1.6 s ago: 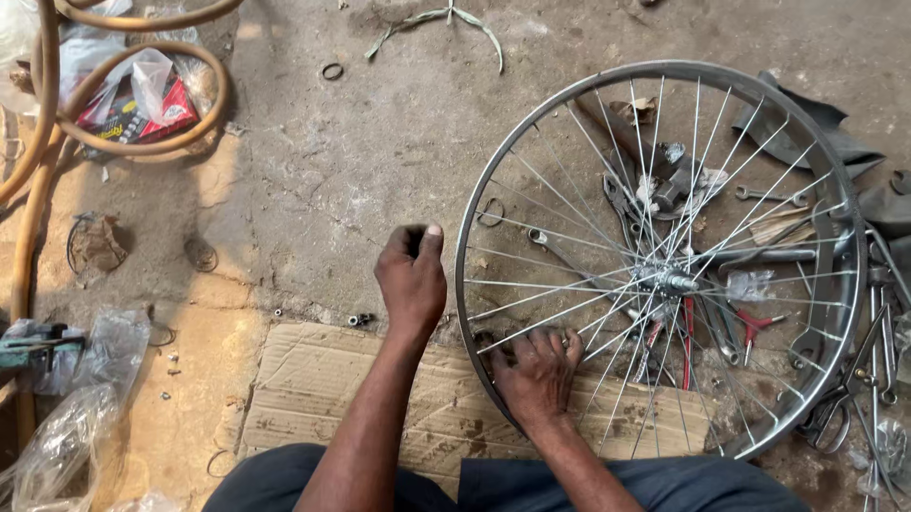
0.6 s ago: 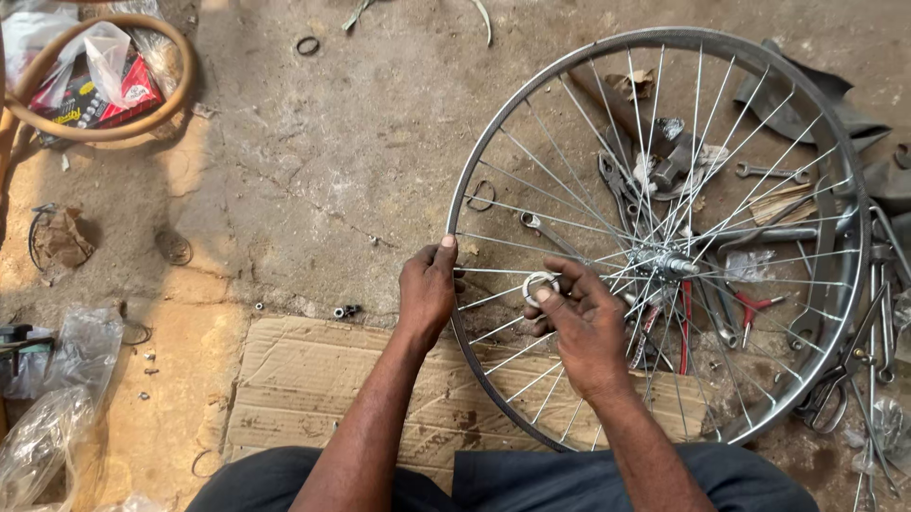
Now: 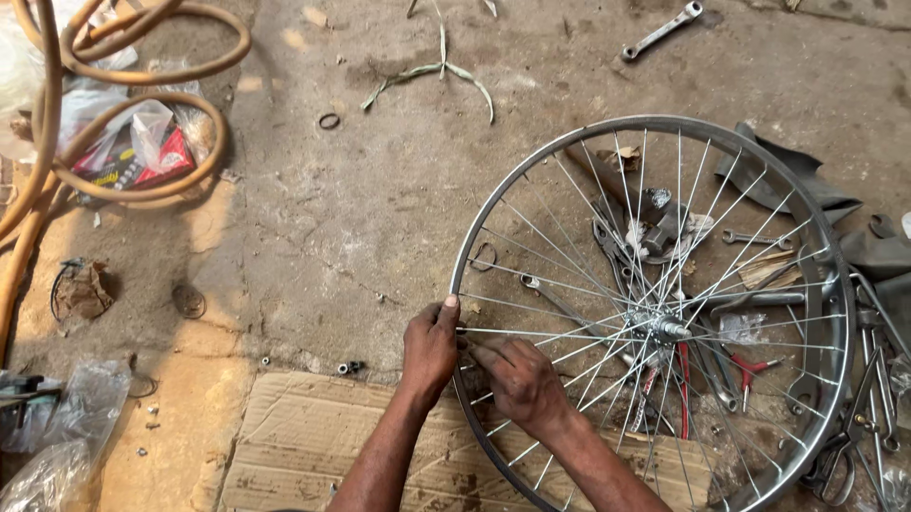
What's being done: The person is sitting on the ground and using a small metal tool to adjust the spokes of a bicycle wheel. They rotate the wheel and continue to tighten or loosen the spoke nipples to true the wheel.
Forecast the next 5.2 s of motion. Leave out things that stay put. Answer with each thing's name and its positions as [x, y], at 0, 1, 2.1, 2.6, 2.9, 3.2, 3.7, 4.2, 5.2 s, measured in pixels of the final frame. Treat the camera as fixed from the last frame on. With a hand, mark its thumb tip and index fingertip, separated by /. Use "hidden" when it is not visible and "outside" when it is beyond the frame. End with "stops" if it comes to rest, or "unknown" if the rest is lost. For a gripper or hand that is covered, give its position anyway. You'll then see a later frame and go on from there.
small ring-shaped spoke wrench: hidden hidden [492, 323] [492, 323] [492, 323] [490, 323] [493, 319] [502, 348] [482, 366]
left hand: [450, 296]/[459, 315] [474, 316]/[469, 325] [444, 289]/[459, 314] stops
right hand: [494, 361]/[476, 351] [489, 366]/[477, 354] [475, 367]/[478, 372] [473, 367]/[477, 375] [508, 354]/[504, 343] [494, 341]/[500, 319] [495, 335]/[505, 321] [506, 339]/[492, 323] [484, 374]/[474, 353]

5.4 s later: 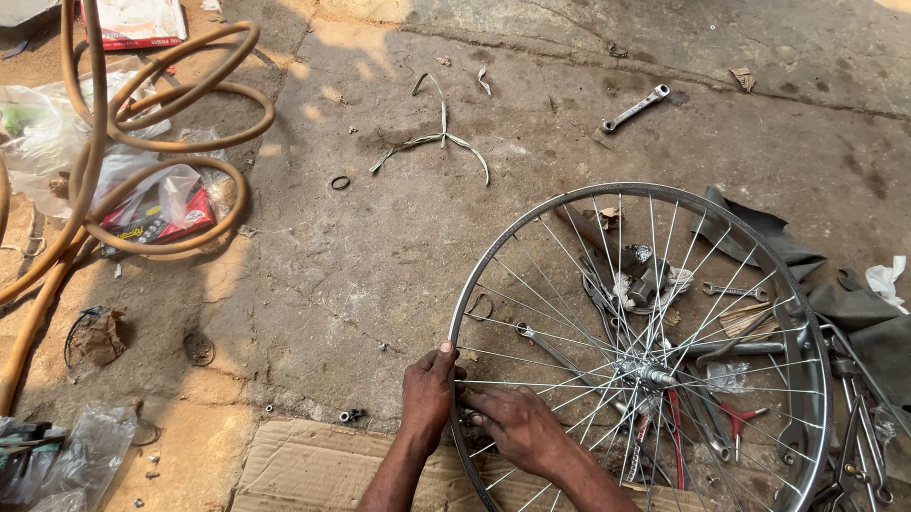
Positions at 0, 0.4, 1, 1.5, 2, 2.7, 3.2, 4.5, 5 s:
left hand: [448, 343]/[459, 357] [448, 344]/[459, 361] [447, 345]/[460, 366] [449, 345]/[460, 363] [448, 344]/[458, 364] [450, 341]/[460, 359] [446, 340]/[455, 354] [437, 351]/[444, 380] [444, 347]/[448, 364]

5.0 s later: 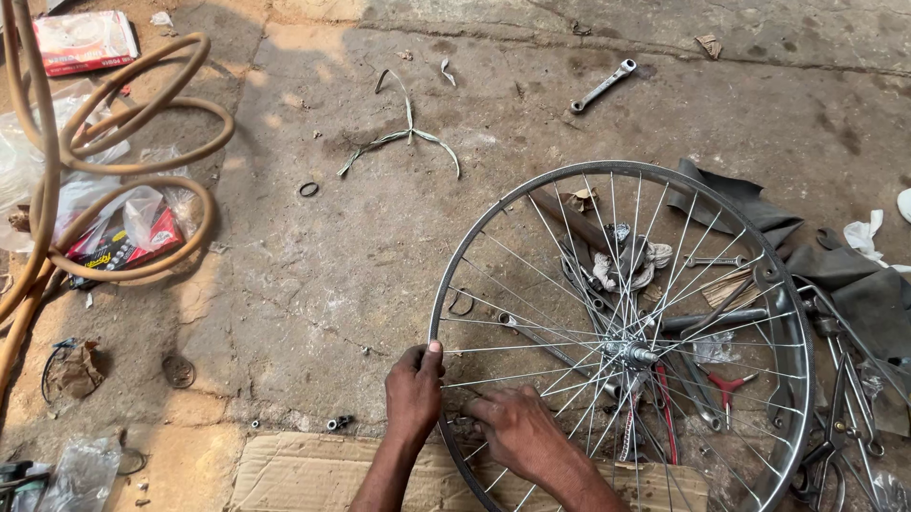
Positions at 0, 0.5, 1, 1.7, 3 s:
right hand: [485, 432]/[470, 414] [466, 440]/[465, 418] [460, 441]/[461, 405] [476, 433]/[471, 408] [485, 423]/[472, 403]

